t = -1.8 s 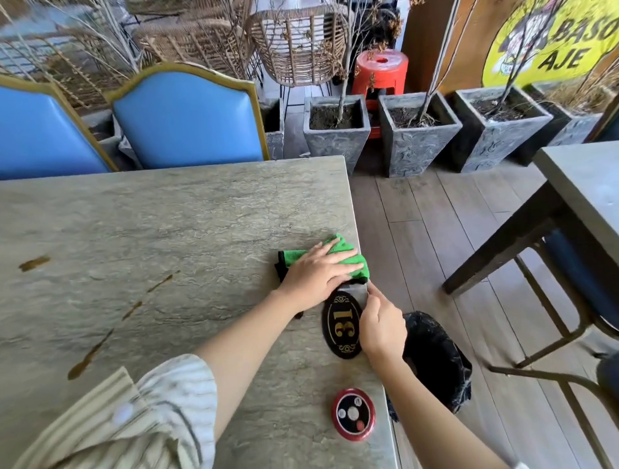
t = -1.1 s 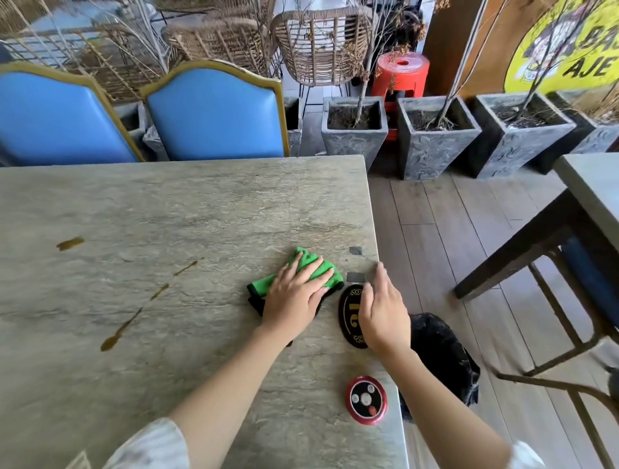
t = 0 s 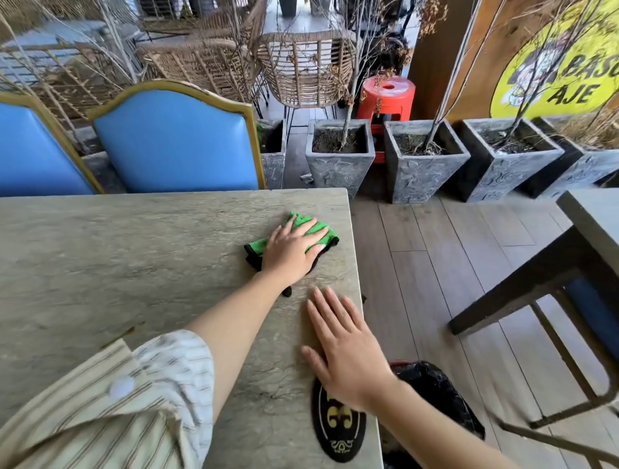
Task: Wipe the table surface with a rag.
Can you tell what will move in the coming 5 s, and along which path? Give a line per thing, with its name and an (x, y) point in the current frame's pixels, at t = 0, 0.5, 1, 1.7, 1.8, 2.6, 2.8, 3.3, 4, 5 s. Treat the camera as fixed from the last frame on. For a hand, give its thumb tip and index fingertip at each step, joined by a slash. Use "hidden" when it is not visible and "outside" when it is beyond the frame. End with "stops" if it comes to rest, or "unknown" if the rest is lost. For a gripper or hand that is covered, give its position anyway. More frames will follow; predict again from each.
green rag with black trim: (291, 245) (318, 241) (296, 217) (239, 245) (222, 253) (130, 419) outside outside (13, 361) (76, 322)
left hand: (320, 243)/(325, 226) (347, 251)/(356, 232) (327, 216)/(326, 201) (268, 243)/(265, 226) (252, 245)/(246, 230) (166, 415)/(177, 380) outside/(120, 423) outside (47, 365)/(73, 333) (107, 323)/(120, 300)
right hand: (305, 341)/(312, 298) (303, 341)/(311, 295) (303, 341)/(312, 294) (303, 342)/(311, 295) (303, 342)/(311, 295) (294, 336)/(313, 297) (233, 394)/(261, 341) outside/(129, 466) outside/(153, 430) outside/(163, 427)

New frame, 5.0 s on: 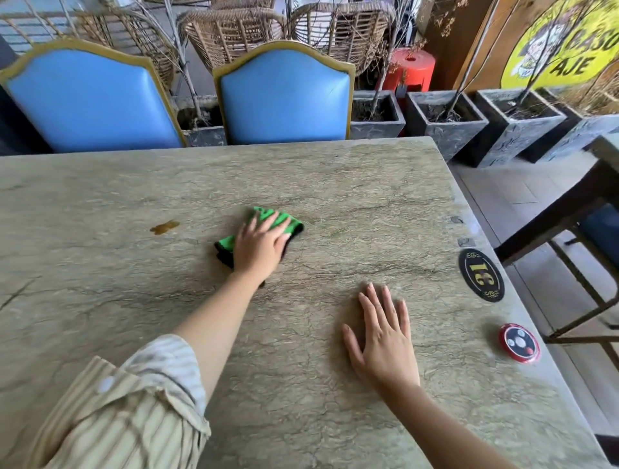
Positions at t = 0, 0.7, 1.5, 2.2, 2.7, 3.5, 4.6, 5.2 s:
green rag with black trim: (258, 238) (259, 405) outside outside outside outside (157, 446) outside
left hand: (286, 236)/(285, 222) (289, 412)/(292, 380) outside/(244, 429) outside outside outside outside outside
right hand: (346, 323)/(365, 293) (348, 367)/(348, 333) outside outside/(236, 425) outside outside (134, 434)/(157, 412) outside/(31, 461)

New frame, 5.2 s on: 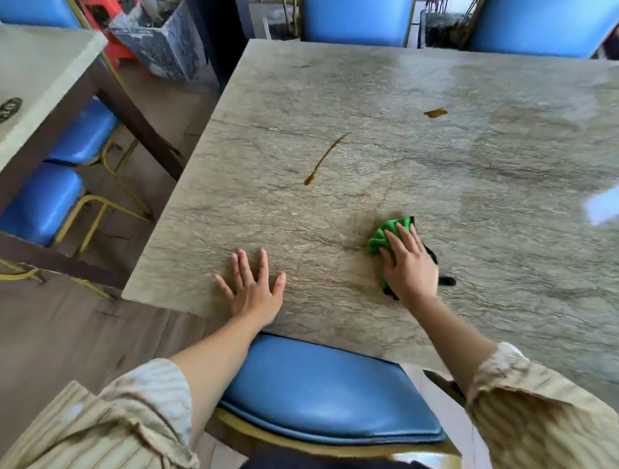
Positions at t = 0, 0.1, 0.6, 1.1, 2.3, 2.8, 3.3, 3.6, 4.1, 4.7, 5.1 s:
green rag with black trim: (400, 250) (435, 253) (309, 278) (343, 300) (298, 241) (308, 264) (362, 265) (316, 249) (277, 272) (158, 266) (211, 215)
left hand: (282, 273)/(260, 249) (280, 268)/(260, 247) (226, 251)/(212, 228) (221, 252)/(212, 231) (167, 239)/(172, 227) (169, 241)/(171, 230) (190, 263)/(182, 247) (193, 267)/(180, 247) (172, 262)/(180, 246) (124, 221)/(142, 212) (156, 226)/(167, 210)
right hand: (384, 252)/(387, 236) (423, 252)/(429, 237) (291, 290)/(294, 268) (336, 315)/(328, 296) (286, 242)/(288, 229) (295, 271)/(292, 255) (336, 267)/(339, 251) (298, 251)/(300, 236) (253, 295)/(246, 279) (137, 282)/(136, 270) (192, 227)/(197, 213)

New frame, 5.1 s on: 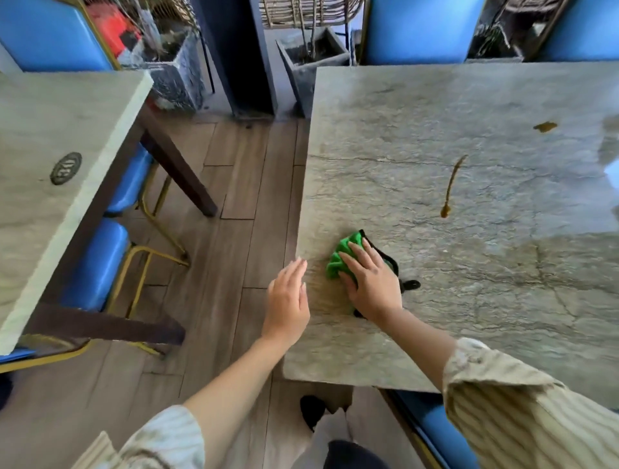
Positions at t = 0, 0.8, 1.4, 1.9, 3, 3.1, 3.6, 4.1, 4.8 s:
green rag with black trim: (360, 265) (337, 231) (416, 272) (423, 253) (419, 289) (424, 316) (402, 318) (436, 236) (467, 227)
left hand: (302, 285)/(305, 264) (326, 295)/(302, 265) (363, 256)/(360, 235) (368, 244)/(364, 210) (358, 246)/(372, 224) (358, 246)/(372, 224) (362, 226)/(378, 211) (383, 166)/(400, 161) (451, 129)/(463, 131)
right hand: (342, 281)/(339, 263) (319, 242)/(317, 228) (405, 281)/(400, 264) (401, 255)/(408, 238) (404, 286)/(423, 278) (410, 300)/(432, 301) (385, 304)/(408, 303) (426, 229)/(440, 227) (460, 214)/(476, 218)

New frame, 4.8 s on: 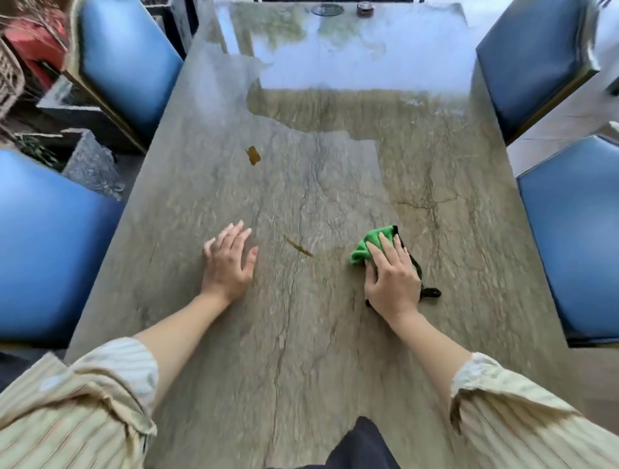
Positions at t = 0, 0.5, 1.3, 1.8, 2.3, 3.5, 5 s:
green rag with black trim: (384, 257) (375, 230) (401, 200) (320, 210) (336, 142) (324, 207) (369, 255)
left hand: (253, 247)/(247, 231) (259, 228)/(254, 210) (259, 229)/(254, 209) (260, 228)/(255, 206) (262, 227)/(256, 206) (252, 225)/(254, 206) (219, 295)/(216, 268)
right hand: (369, 261)/(369, 245) (361, 236)/(365, 220) (387, 200)/(393, 188) (314, 217)/(310, 202) (324, 146)/(326, 133) (316, 207)/(311, 198) (353, 260)/(353, 245)

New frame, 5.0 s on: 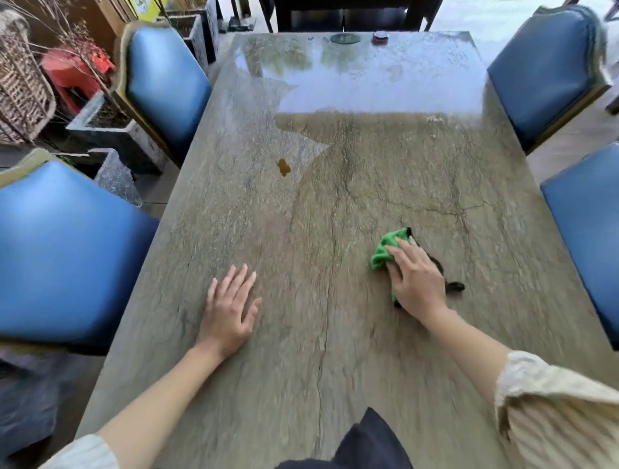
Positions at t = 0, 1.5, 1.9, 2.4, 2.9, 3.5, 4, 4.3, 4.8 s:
green rag with black trim: (403, 260) (452, 439) (313, 389) (306, 390) (253, 369) (253, 417) (226, 412) (163, 377) (144, 412)
left hand: (258, 300)/(252, 274) (260, 309)/(250, 279) (263, 310)/(252, 276) (344, 432)/(363, 396) (283, 396)/(304, 362) (276, 451)/(303, 426) (255, 431)/(266, 397) (195, 376)/(202, 345) (171, 417)/(187, 386)
right hand: (388, 265)/(387, 250) (428, 424)/(450, 408) (304, 373)/(339, 366) (407, 426)/(411, 397) (367, 399)/(380, 374) (369, 402)/(377, 373) (339, 410)/(344, 379) (289, 385)/(299, 353) (293, 379)/(299, 352)

